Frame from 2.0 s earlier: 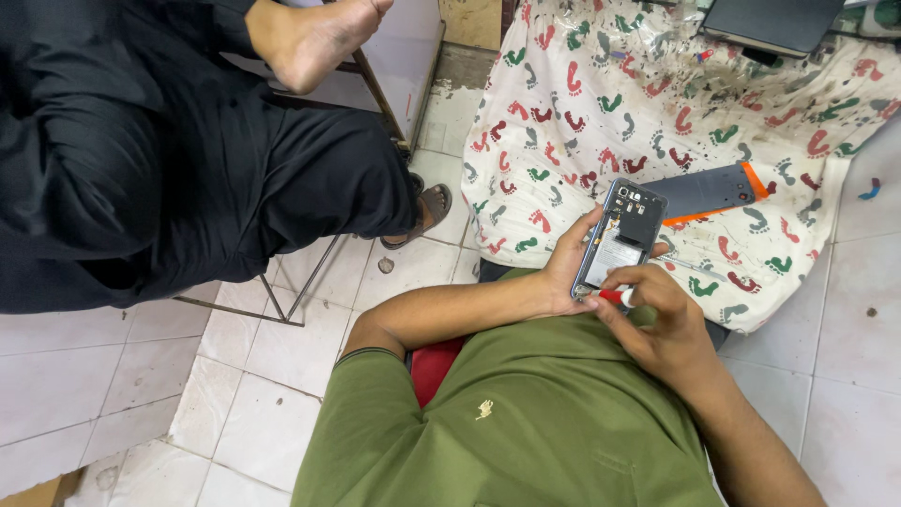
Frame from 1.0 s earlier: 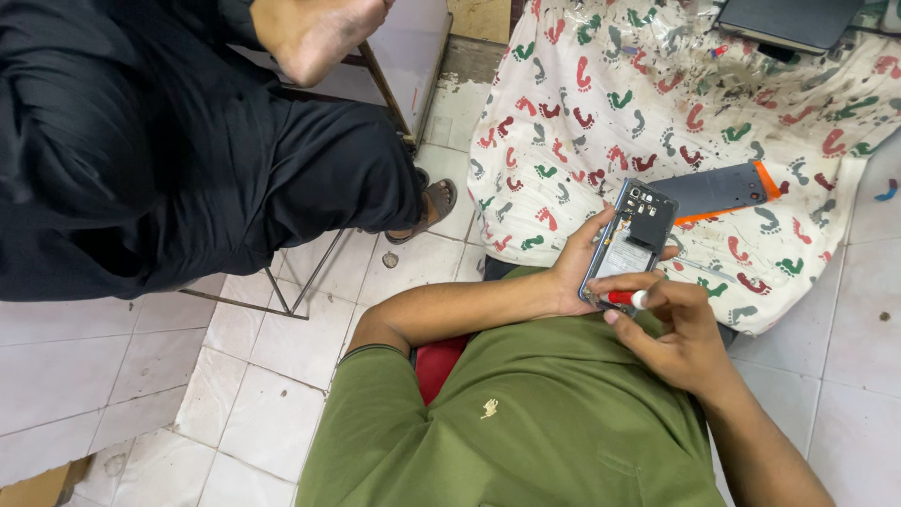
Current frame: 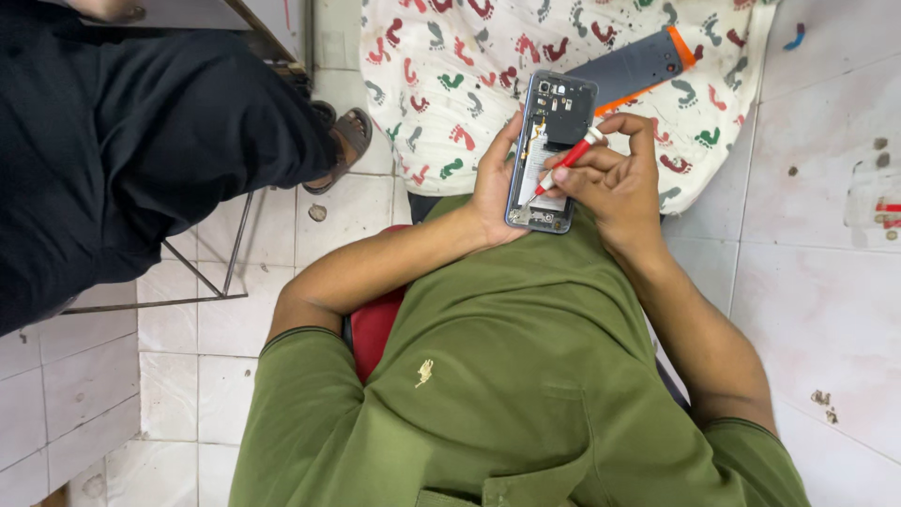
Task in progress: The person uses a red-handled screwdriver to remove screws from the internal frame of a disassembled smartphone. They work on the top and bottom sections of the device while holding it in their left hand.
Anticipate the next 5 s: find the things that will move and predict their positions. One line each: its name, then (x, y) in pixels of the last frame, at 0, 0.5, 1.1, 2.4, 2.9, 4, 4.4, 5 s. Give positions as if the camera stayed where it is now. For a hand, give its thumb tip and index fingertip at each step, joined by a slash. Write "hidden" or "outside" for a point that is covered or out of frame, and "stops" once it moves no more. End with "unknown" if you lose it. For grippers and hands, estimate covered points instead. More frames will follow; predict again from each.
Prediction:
opened blue smartphone: (550, 151) (555, 141) (550, 142) (608, 109) (611, 128) (594, 123) (605, 126) (609, 103)
red-handled screwdriver: (563, 166) (565, 161) (577, 177) (625, 184) (601, 186) (604, 185) (603, 182) (688, 219)
left hand: (517, 115)/(567, 135) (521, 109)/(570, 132) (517, 101)/(585, 112) (595, 83)/(627, 92) (590, 97)/(633, 104) (579, 92)/(613, 104) (580, 85)/(631, 98) (556, 61)/(650, 77)
right hand: (560, 172)/(600, 129) (562, 161)/(607, 124) (567, 179)/(628, 159) (602, 217)/(618, 207) (582, 222)/(598, 211) (572, 211)/(592, 205) (589, 216)/(601, 209) (695, 233)/(717, 209)

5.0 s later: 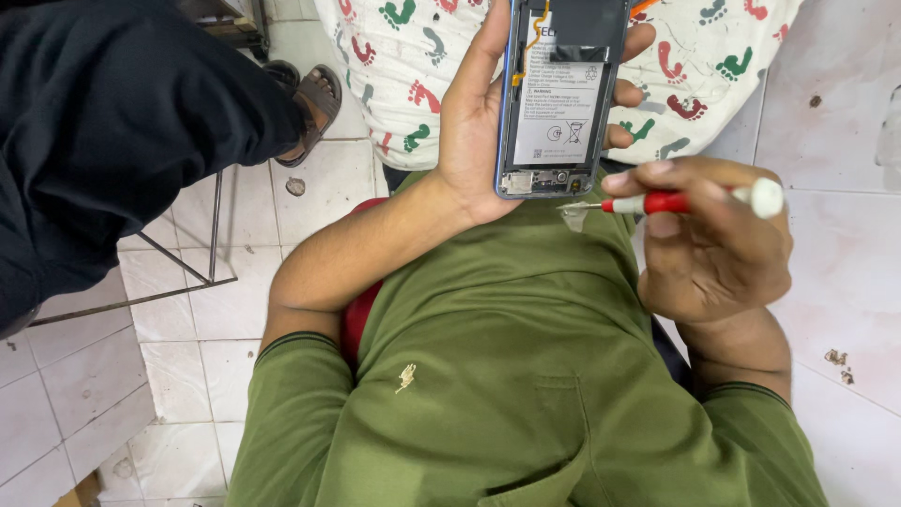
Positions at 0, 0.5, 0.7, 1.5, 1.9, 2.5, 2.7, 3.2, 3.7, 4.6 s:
opened blue smartphone: (565, 56) (550, 62) (551, 65) (529, 54) (534, 53) (541, 61) (538, 61) (544, 57) stops
red-handled screwdriver: (659, 203) (603, 209) (599, 215) (585, 206) (582, 202) (592, 204) (585, 213) (561, 214) (596, 215) (587, 216)
left hand: (493, 8)/(613, 17) (482, 15)/(595, 21) (484, 20)/(586, 22) (490, 20)/outside (493, 15)/outside (506, 18)/(577, 14) (507, 13)/(570, 3) (511, 9)/(580, 0) stops
right hand: (669, 218)/(692, 190) (596, 201)/(681, 215) (592, 205)/(673, 217) (578, 214)/(594, 200) (574, 215)/(584, 186) (590, 218)/(594, 179) (579, 224)/(584, 196) (579, 237)/(575, 207) (592, 225)/(593, 190) (601, 245)/(588, 219)

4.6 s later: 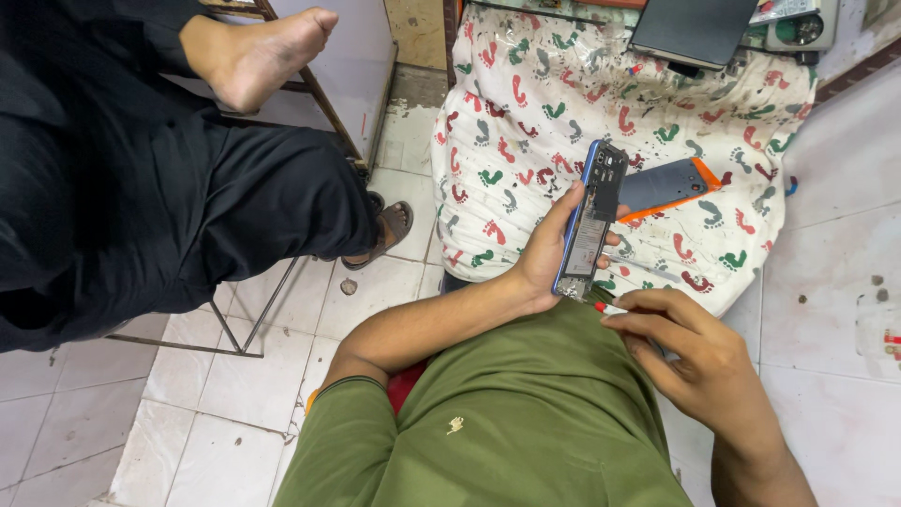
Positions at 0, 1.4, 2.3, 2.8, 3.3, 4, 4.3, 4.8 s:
opened blue smartphone: (590, 220) (562, 195) (574, 208) (588, 222) (603, 231) (554, 188) stops
red-handled screwdriver: (617, 313) (597, 270) (588, 289) (580, 278) (601, 301) (572, 314) (570, 301) (576, 298)
left hand: (572, 184)/(616, 194) (536, 175)/(577, 169) (558, 191)/(570, 162) (570, 202)/(603, 194) (569, 193)/(634, 212) (502, 159)/(579, 165) (498, 161)/(576, 176) (493, 161)/(572, 176)
right hand: (625, 336)/(618, 314) (591, 298)/(577, 274) (570, 303)/(580, 296) (562, 300)/(580, 299) (607, 324)/(612, 320) (581, 323)/(576, 295) (590, 306)/(569, 289) (600, 300)/(574, 287)

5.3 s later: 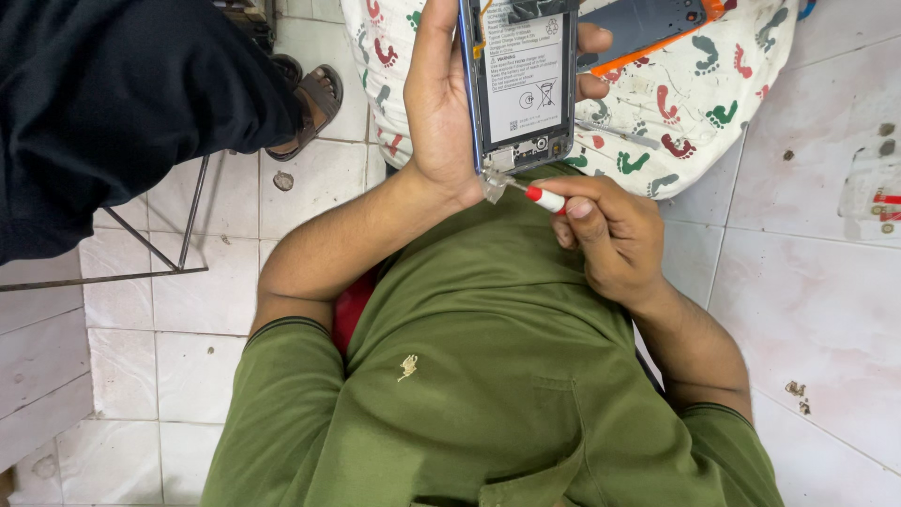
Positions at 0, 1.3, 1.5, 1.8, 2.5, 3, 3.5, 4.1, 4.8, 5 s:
opened blue smartphone: (521, 31) (530, 55) (530, 55) (532, 57) (550, 74) (552, 76) (550, 75) (547, 69) (552, 60) (544, 55)
red-handled screwdriver: (550, 200) (583, 226) (583, 225) (585, 226) (594, 219) (589, 221) (587, 220) (589, 218) (609, 195) (612, 203)
left hand: outside/(559, 13) (474, 22)/(558, 37) (475, 26)/(555, 40) (478, 27)/(558, 43) (518, 36)/(572, 26) (524, 42)/(575, 23) (519, 35)/(569, 17) (506, 25)/(579, 24) (480, 10)/(601, 23) (481, 4)/(576, 27)
right hand: (576, 200)/(545, 186) (591, 223)/(589, 201) (592, 222)/(589, 202) (591, 223)/(590, 204) (586, 224)/(600, 188) (580, 224)/(607, 203) (577, 222)/(599, 192) (579, 223)/(604, 194) (618, 191)/(611, 176) (604, 206)/(627, 192)

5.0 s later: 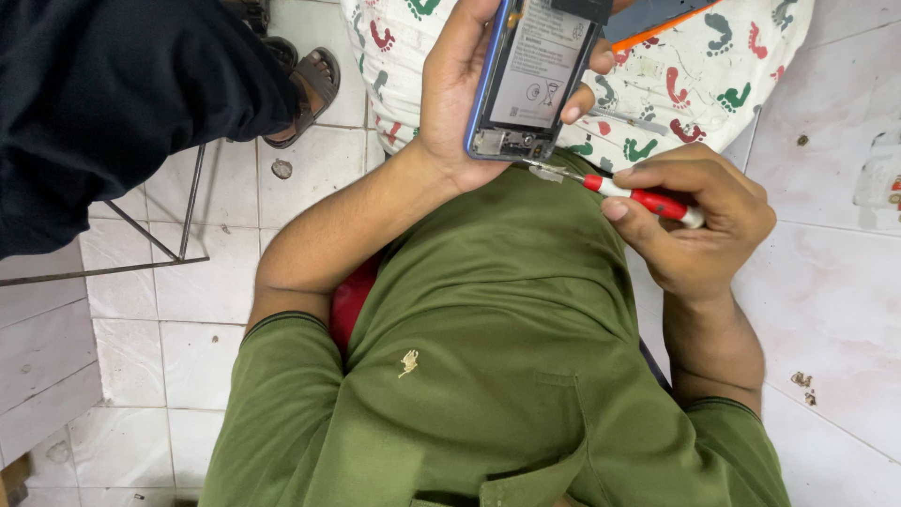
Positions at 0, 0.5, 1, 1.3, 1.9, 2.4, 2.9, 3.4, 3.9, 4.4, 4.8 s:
opened blue smartphone: (549, 35) (545, 45) (553, 64) (566, 72) (581, 74) (580, 80) (576, 78) (576, 73) (584, 79) (582, 76) (580, 73)
red-handled screwdriver: (619, 192) (595, 202) (588, 211) (589, 216) (599, 217) (598, 217) (604, 212) (602, 212) (626, 207) (617, 197) (608, 208)
left hand: outside/(584, 4) outside/(586, 6) (516, 9)/(602, 23) (556, 34)/(614, 25) (541, 20)/(630, 33) (540, 31)/(631, 35) (536, 28)/(627, 33) (533, 23)/(627, 30) (527, 6)/(643, 27) (528, 6)/(643, 23) (545, 31)/(629, 30)
right hand: (612, 195)/(635, 179) (582, 205)/(609, 190) (573, 213)/(596, 198) (578, 225)/(590, 200) (582, 237)/(619, 204) (585, 219)/(628, 202) (595, 215)/(636, 183) (585, 219)/(645, 186) (616, 208)/(680, 185) (616, 187)/(685, 162) (596, 214)/(654, 211)

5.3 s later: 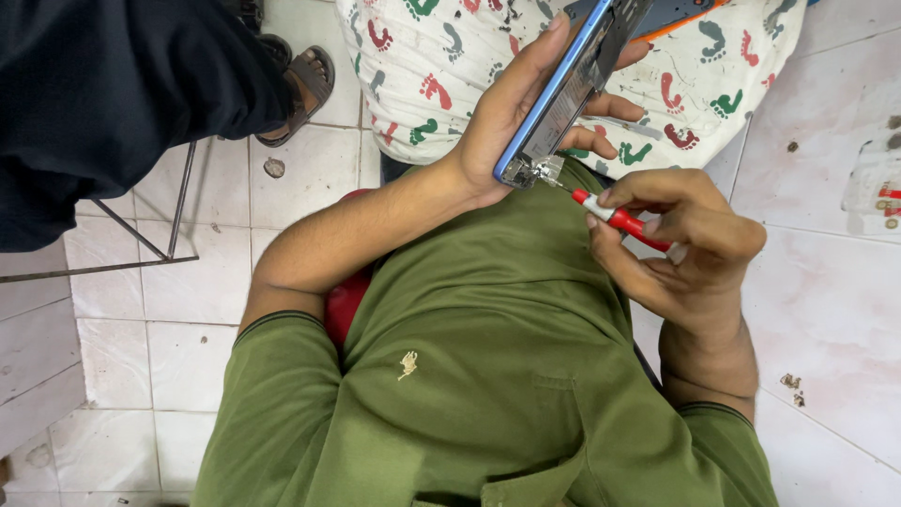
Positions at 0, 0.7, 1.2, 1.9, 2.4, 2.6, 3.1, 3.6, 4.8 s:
opened blue smartphone: (573, 73) (567, 73) (565, 74) (564, 72) (564, 74) (562, 71) (552, 66) (547, 61) (564, 78)
red-handled screwdriver: (607, 213) (606, 201) (607, 205) (604, 201) (586, 186) (621, 189) (606, 199) (592, 199) (608, 212)
left hand: (543, 30)/(622, 29) (540, 26)/(620, 27) (534, 25)/(616, 25) (525, 14)/(616, 21) outside/(645, 7) outside/(641, 5) (507, 11)/(616, 9) (515, 22)/(596, 4) (485, 21)/(614, 9)
right hand: (591, 217)/(669, 202) (599, 211)/(677, 181) (600, 204)/(654, 184) (586, 202)/(628, 171) (579, 194)/(588, 167) (610, 185)/(633, 163) (596, 184)/(612, 182) (572, 202)/(631, 188) (593, 212)/(651, 192)

